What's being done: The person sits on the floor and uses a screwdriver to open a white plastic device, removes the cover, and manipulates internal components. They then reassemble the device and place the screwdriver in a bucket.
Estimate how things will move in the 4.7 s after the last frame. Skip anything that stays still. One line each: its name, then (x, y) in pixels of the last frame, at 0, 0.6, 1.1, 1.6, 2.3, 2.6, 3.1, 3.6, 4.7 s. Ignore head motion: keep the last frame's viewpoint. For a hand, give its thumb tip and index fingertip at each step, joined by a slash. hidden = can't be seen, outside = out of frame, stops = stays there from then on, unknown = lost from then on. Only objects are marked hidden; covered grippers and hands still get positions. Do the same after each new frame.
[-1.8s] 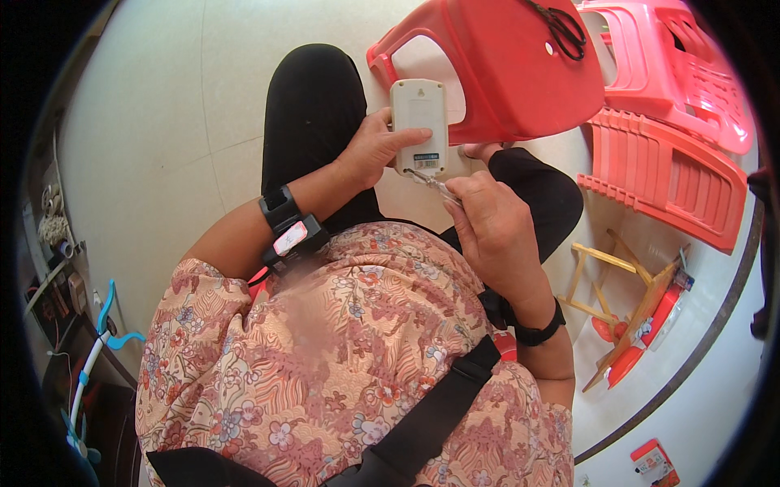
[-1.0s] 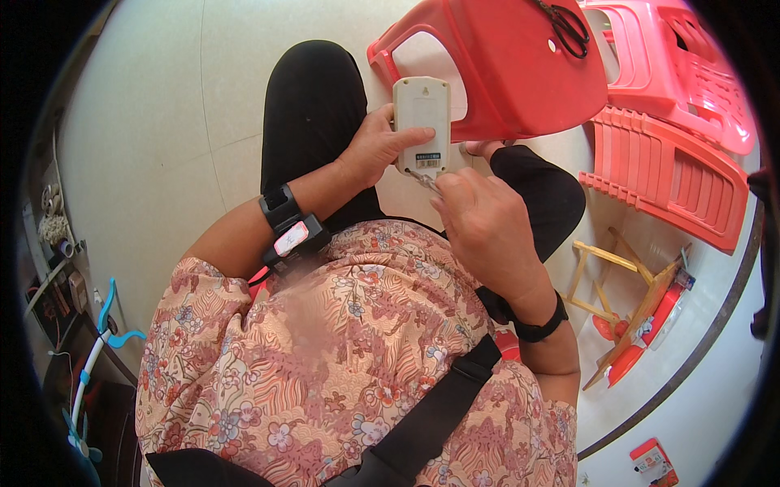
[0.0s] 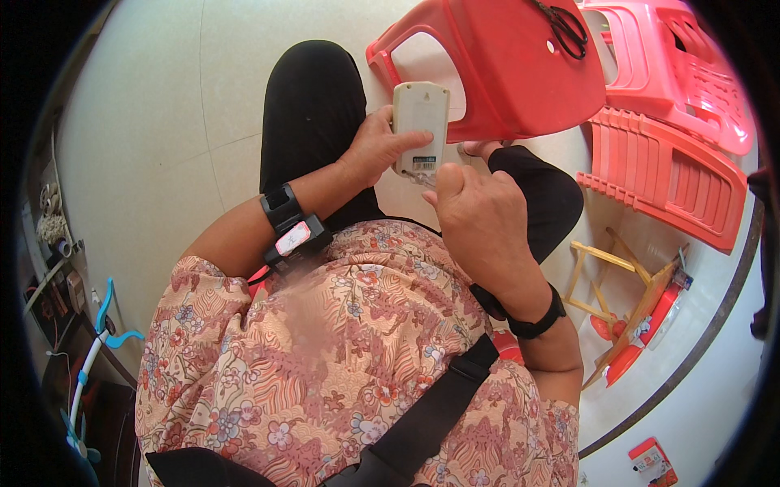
right hand: (444, 188)/(452, 191) (441, 198)/(450, 201) (430, 198)/(436, 195) (428, 200)/(433, 192) (420, 195)/(442, 186) (420, 193)/(448, 182) (420, 194)/(447, 190) (429, 205)/(448, 194) (425, 188)/(459, 198)

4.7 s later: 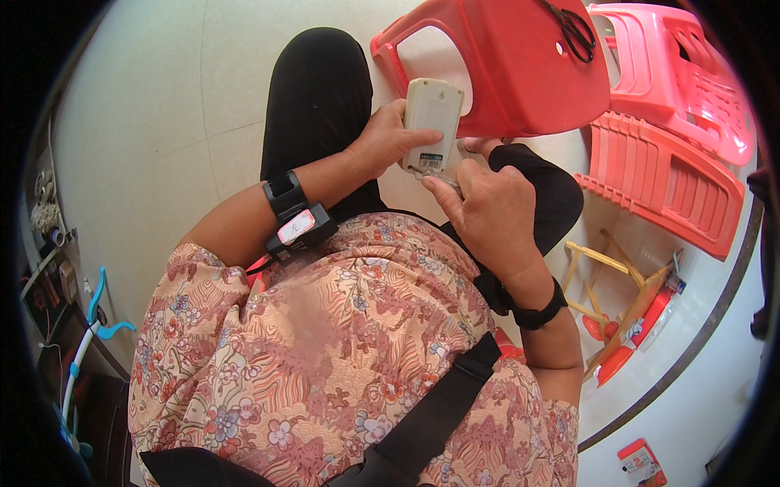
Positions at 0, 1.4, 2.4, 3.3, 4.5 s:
white plastic device: (431, 127) (442, 149) stops
clear-handled screwdriver: (445, 180) (503, 133) (496, 131) stops
left hand: (441, 134)/(435, 115) (449, 161)/(452, 131) (449, 166)/(453, 136) (450, 163)/(450, 135) (452, 165)/(446, 132)
right hand: (432, 181)/(465, 192) (504, 147)/(518, 140) (498, 142)/(509, 133) (486, 139)/(510, 152) (489, 141)/(513, 158)

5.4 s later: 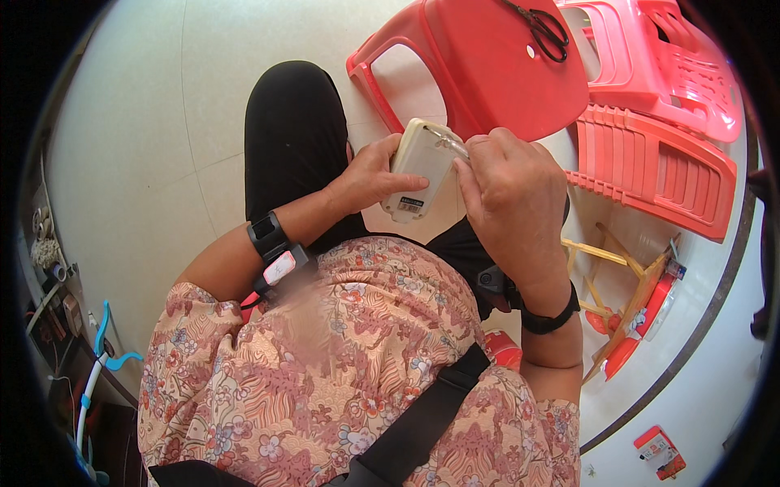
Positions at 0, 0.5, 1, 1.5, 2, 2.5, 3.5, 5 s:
clear-handled screwdriver: (457, 147) (454, 148) (460, 143) (456, 141) (455, 140) (475, 140) (465, 142) (462, 138)
right hand: (463, 162)/(478, 159) (456, 160)/(479, 165) (457, 151)/(477, 140) (453, 155)/(482, 151) (455, 157)/(482, 149) (469, 147)/(492, 143) (461, 148)/(483, 147) (460, 149)/(483, 144)

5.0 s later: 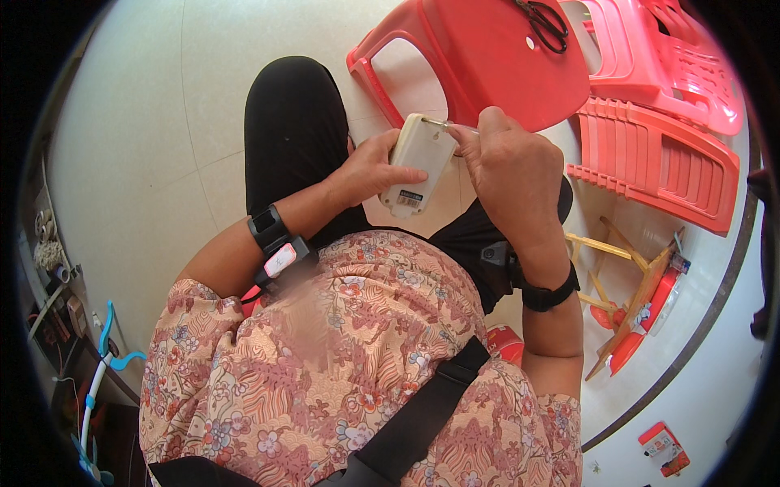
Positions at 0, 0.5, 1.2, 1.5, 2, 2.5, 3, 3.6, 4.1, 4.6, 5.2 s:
clear-handled screwdriver: (463, 129) (465, 129) (464, 129) (462, 132) (465, 134) (471, 131) (469, 131) (466, 132) (522, 158) (515, 171) (510, 168)
right hand: (461, 140)/(484, 135) (455, 135)/(485, 130) (454, 128)/(481, 127) (458, 138)/(485, 134) (449, 136)/(485, 129) (453, 130)/(484, 132) (445, 131)/(484, 131) (448, 132)/(482, 136) (520, 156)/(545, 171) (513, 171)/(530, 178) (503, 166)/(523, 176)

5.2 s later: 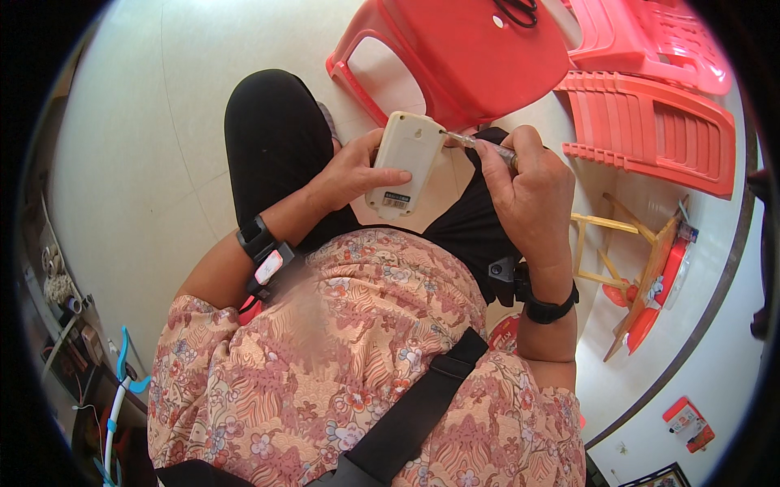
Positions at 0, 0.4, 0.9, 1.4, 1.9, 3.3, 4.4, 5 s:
clear-handled screwdriver: (487, 147) (483, 147) (478, 148) (476, 145) (472, 144) (471, 137) (469, 138) (475, 141)
right hand: (479, 146)/(503, 153) (473, 146)/(497, 154) (465, 146)/(494, 159) (465, 144)/(492, 149) (457, 149)/(489, 145) (464, 143)/(495, 140) (462, 143)/(485, 135) (473, 146)/(492, 140)

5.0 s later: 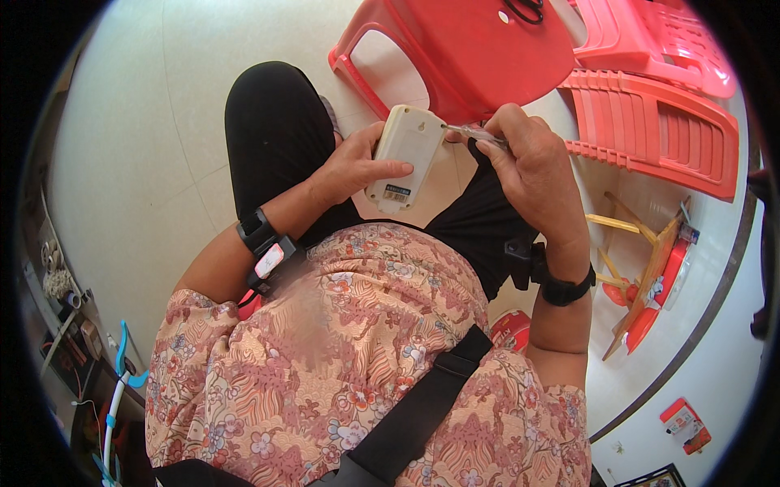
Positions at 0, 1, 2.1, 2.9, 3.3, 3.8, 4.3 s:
right hand: (482, 142)/(501, 136) (482, 138)/(502, 136) (479, 142)/(496, 146) (472, 142)/(484, 143) (471, 140)/(488, 138) (470, 130)/(485, 132) (486, 146)/(486, 115)

